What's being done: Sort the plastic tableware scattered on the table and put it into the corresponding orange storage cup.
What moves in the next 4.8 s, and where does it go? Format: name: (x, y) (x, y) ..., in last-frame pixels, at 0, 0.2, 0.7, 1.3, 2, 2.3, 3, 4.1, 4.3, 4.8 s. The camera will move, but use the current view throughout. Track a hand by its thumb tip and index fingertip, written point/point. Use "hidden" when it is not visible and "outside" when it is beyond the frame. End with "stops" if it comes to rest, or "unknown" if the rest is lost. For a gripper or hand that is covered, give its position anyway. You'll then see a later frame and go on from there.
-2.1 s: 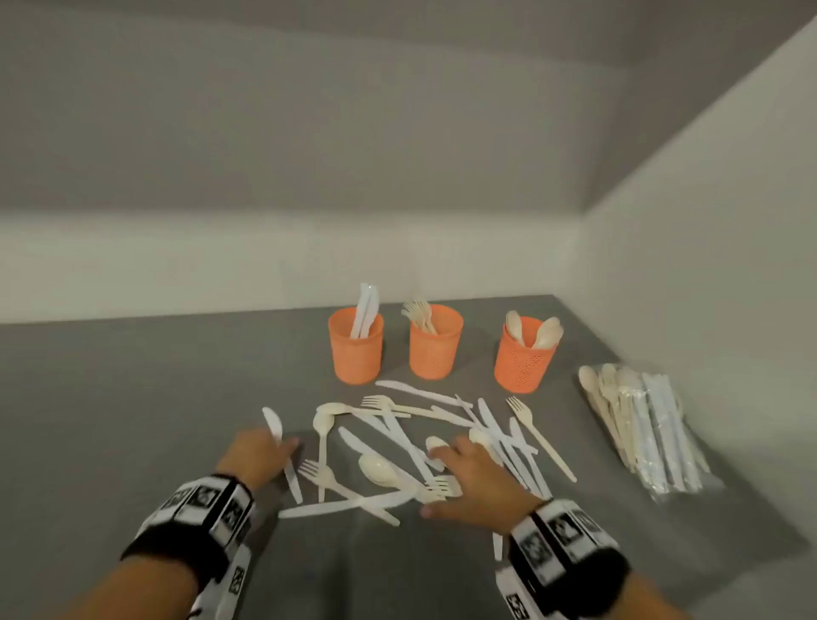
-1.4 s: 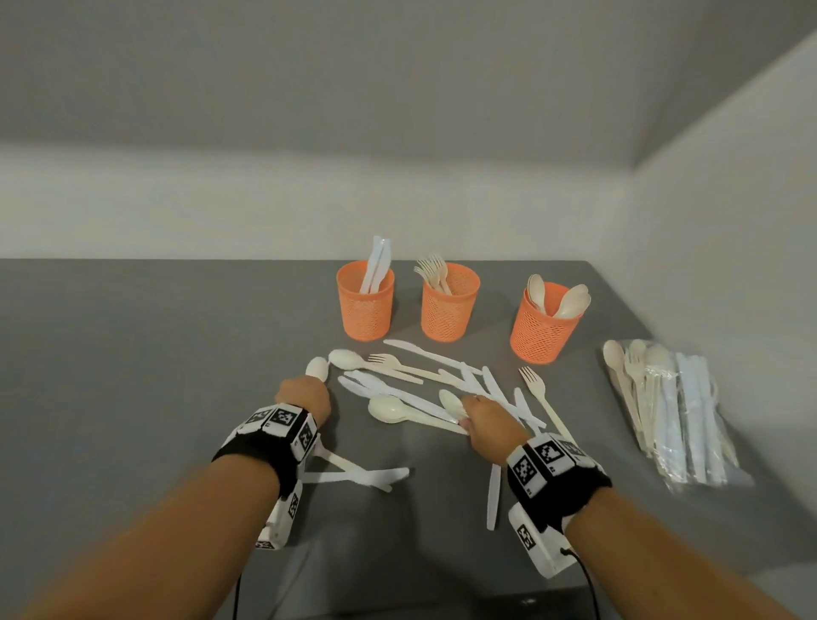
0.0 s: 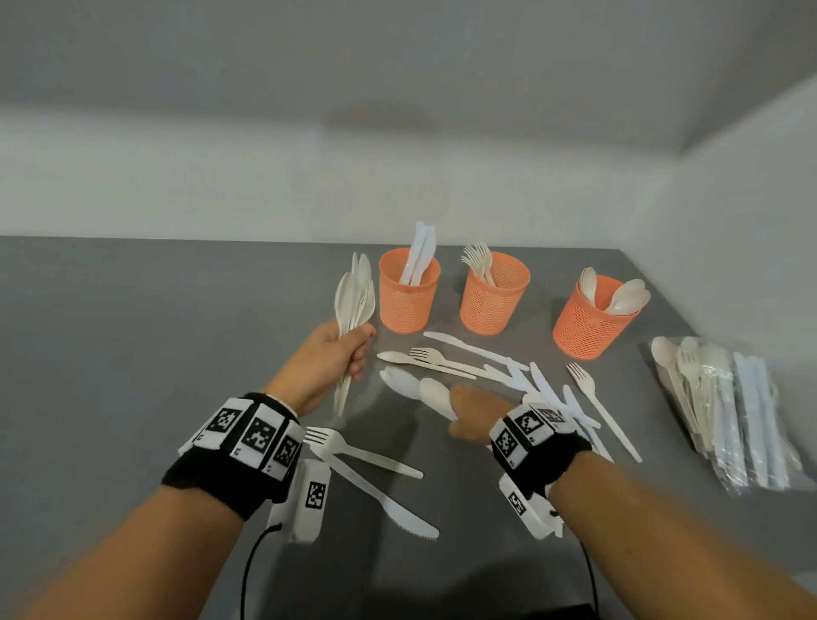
bunch of plastic spoons, forks and knives: (350, 326) (341, 337) (355, 346) (326, 346) (383, 343) (386, 324) (433, 343) (358, 312) (338, 310) (369, 305)
cream plastic fork: (361, 454) (361, 454) (361, 454) (376, 418) hidden hidden hidden hidden hidden hidden
white plastic knife: (380, 497) (380, 497) (380, 497) (376, 434) hidden hidden hidden hidden hidden hidden
cream plastic spoon: (439, 399) (430, 408) (390, 351) hidden hidden hidden hidden hidden hidden hidden
white plastic knife: (475, 350) (475, 350) (475, 350) (475, 350) (472, 350) (446, 344) (486, 317) (461, 299) hidden hidden
bunch of white plastic knives: hidden hidden hidden hidden hidden hidden hidden (437, 258) (454, 219) (432, 230)
left hand: (370, 325)/(374, 337) (364, 339)/(361, 353) (398, 327)/(402, 332) (356, 347)/(344, 355) (416, 330)/(409, 334) (409, 311)/(408, 320) (466, 356)/(454, 340) (384, 298)/(394, 301) (359, 295)/(372, 289) (397, 298)/(408, 291)
right hand: (453, 421)/(456, 399) (453, 414)/(452, 399) (373, 359)/(353, 335) (398, 456)/(402, 431) (433, 362)/(420, 333) (470, 357)/(450, 343) (465, 261)/(460, 270) (451, 218)/(451, 218) (474, 176)/(476, 175) (440, 170)/(427, 175)

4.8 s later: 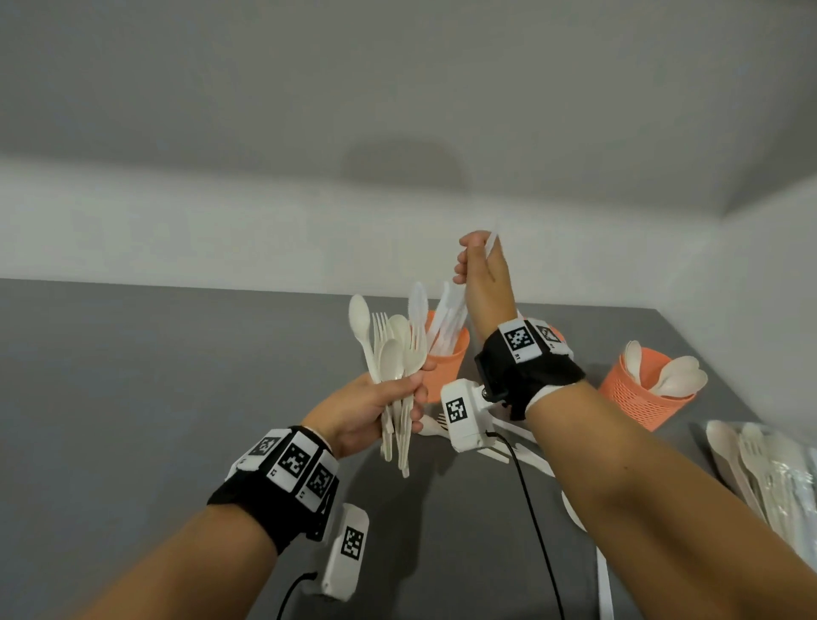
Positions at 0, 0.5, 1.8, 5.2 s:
bunch of plastic spoons, forks and knives: (394, 384) (413, 385) (514, 390) hidden
bunch of white plastic knives: (462, 297) (447, 316) (447, 316) hidden
left hand: (425, 377)/(437, 369) (444, 364)/(442, 382) (549, 414)/(541, 408) unknown
right hand: (476, 240)/(461, 244) (431, 343)/(433, 351) (540, 325)/(534, 341) unknown

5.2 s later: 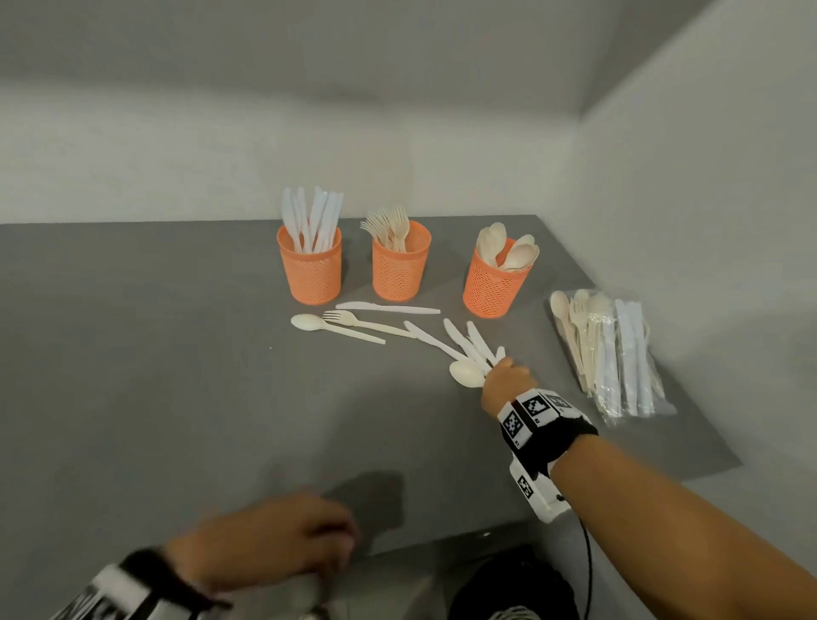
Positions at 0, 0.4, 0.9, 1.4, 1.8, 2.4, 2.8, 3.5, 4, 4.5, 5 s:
bunch of mixed plastic cutlery, mostly knives: hidden (425, 320) (303, 353) (315, 350) (270, 286) (257, 313) (275, 329) (317, 310) (315, 295) (311, 315) (301, 299)
cream plastic fork: (370, 325) (370, 325) (370, 325) (364, 325) (358, 325) (351, 325) (351, 338) (340, 314) hidden hidden hidden
white plastic knife: (388, 308) (388, 308) (388, 308) (388, 308) (388, 308) hidden hidden (368, 319) hidden hidden hidden
white plastic knife: hidden (372, 294) (200, 372) (213, 300) (255, 271) (251, 309) (268, 323) hidden hidden hidden hidden
bunch of white plastic knives: hidden hidden hidden hidden hidden hidden hidden hidden hidden (371, 196) (361, 215)

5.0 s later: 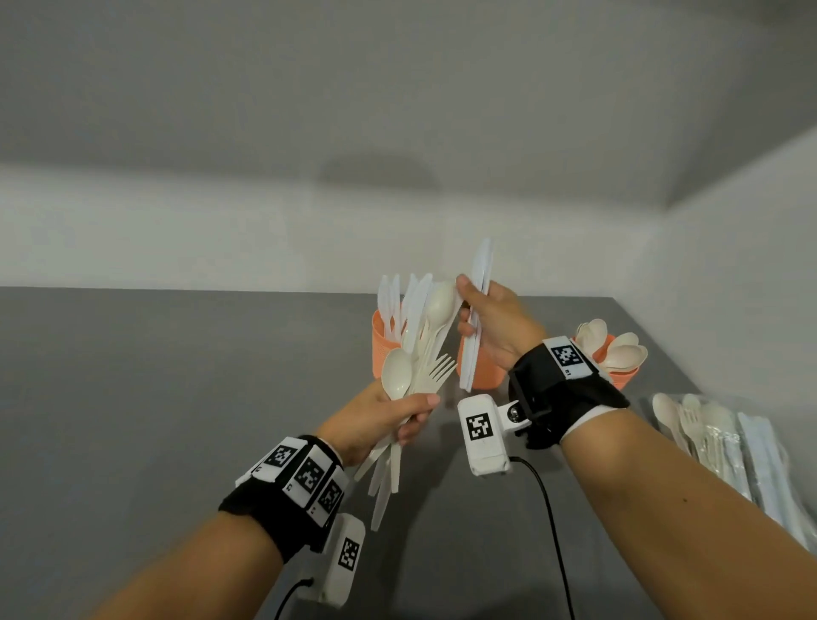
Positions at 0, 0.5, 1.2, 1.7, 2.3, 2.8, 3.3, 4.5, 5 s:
bunch of mixed plastic cutlery, mostly knives: (403, 396) (391, 389) (386, 377) (357, 382) (348, 371) (382, 370) (361, 366) (369, 356) (384, 359)
bunch of white plastic knives: (475, 316) (491, 276) (438, 277) (488, 244) (407, 303) hidden hidden hidden hidden
white plastic knife: hidden hidden hidden hidden hidden hidden (369, 401) (436, 289) hidden
left hand: (439, 398)/(420, 420) (427, 390)/(420, 401) (412, 382)/(408, 376) (384, 380)/(382, 375) (383, 359)/(375, 353) (413, 360)/(412, 362) (391, 346)/(400, 344) (388, 336)/(398, 347) (396, 325)/(422, 361)
right hand: (454, 280)/(453, 294) (503, 247)/(488, 246) (398, 274)/(406, 276) (480, 204)/(472, 206) (401, 266)/(420, 250) (396, 309)/(392, 314) (510, 224)/(504, 222) (481, 255)/(477, 257) (405, 311)/(403, 322)

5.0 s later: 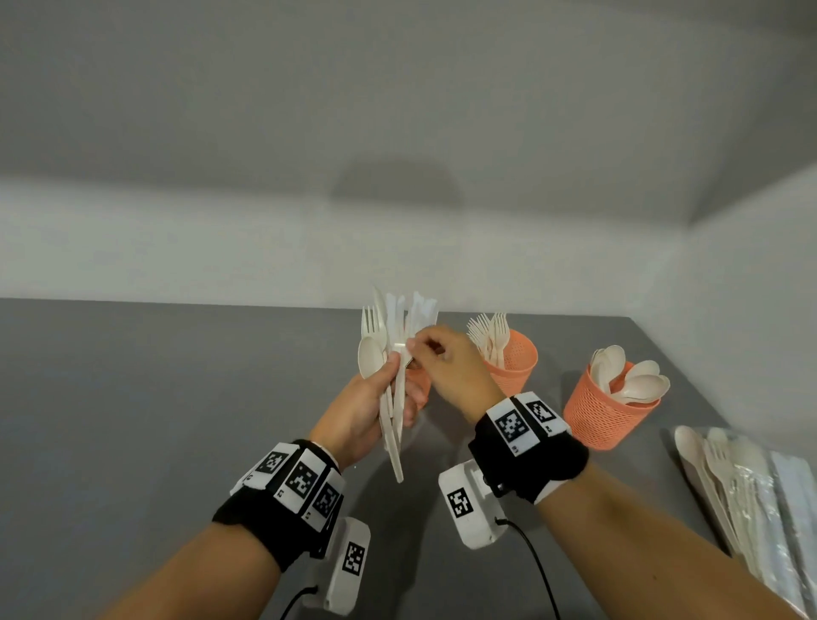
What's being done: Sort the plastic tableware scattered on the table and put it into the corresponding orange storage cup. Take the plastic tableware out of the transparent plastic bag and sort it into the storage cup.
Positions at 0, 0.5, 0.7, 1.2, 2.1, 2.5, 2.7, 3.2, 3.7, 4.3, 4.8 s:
clear zip bag of cutlery: (756, 501) (756, 501) (756, 501) (756, 501) (756, 501) (756, 501) (756, 501) (756, 501) hidden hidden (490, 571)
bunch of mixed plastic cutlery, mostly knives: (386, 386) (412, 374) (419, 380) (426, 380) (503, 430) hidden hidden hidden hidden hidden hidden
few cream plastic forks: hidden (449, 338) (467, 347) (554, 293) hidden hidden hidden hidden hidden hidden hidden
left hand: (400, 350)/(426, 390) (439, 373)/(431, 357) (451, 375)/(443, 365) (448, 361)/(434, 396) (543, 450)/(546, 415) unknown
right hand: (410, 335)/(407, 346) (418, 338)/(423, 354) (443, 336)/(444, 350) (573, 276)/(572, 262) (495, 394)/(482, 369) unknown

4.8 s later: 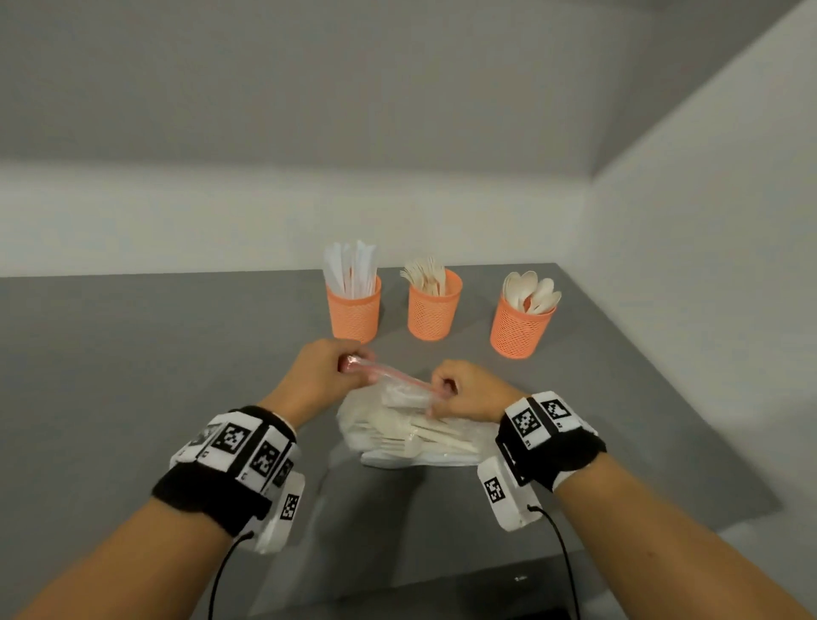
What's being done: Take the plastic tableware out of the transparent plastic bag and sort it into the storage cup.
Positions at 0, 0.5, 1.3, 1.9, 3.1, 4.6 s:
clear zip bag of cutlery: (411, 422) (410, 413) (421, 416) (416, 428) (394, 421) (387, 419)
thick bundle of plastic forks and knives: hidden hidden hidden (412, 423) (388, 410) (372, 408)
left hand: (376, 374)/(372, 360) (359, 353)/(352, 335) (363, 379)/(350, 356) (367, 441)/(383, 378) (346, 446)/(360, 376) (368, 453)/(354, 377)
right hand: (424, 414)/(440, 401) (449, 402)/(445, 393) (467, 373)/(468, 350) (430, 470)/(426, 409) (377, 435)/(390, 386) (382, 445)/(387, 390)

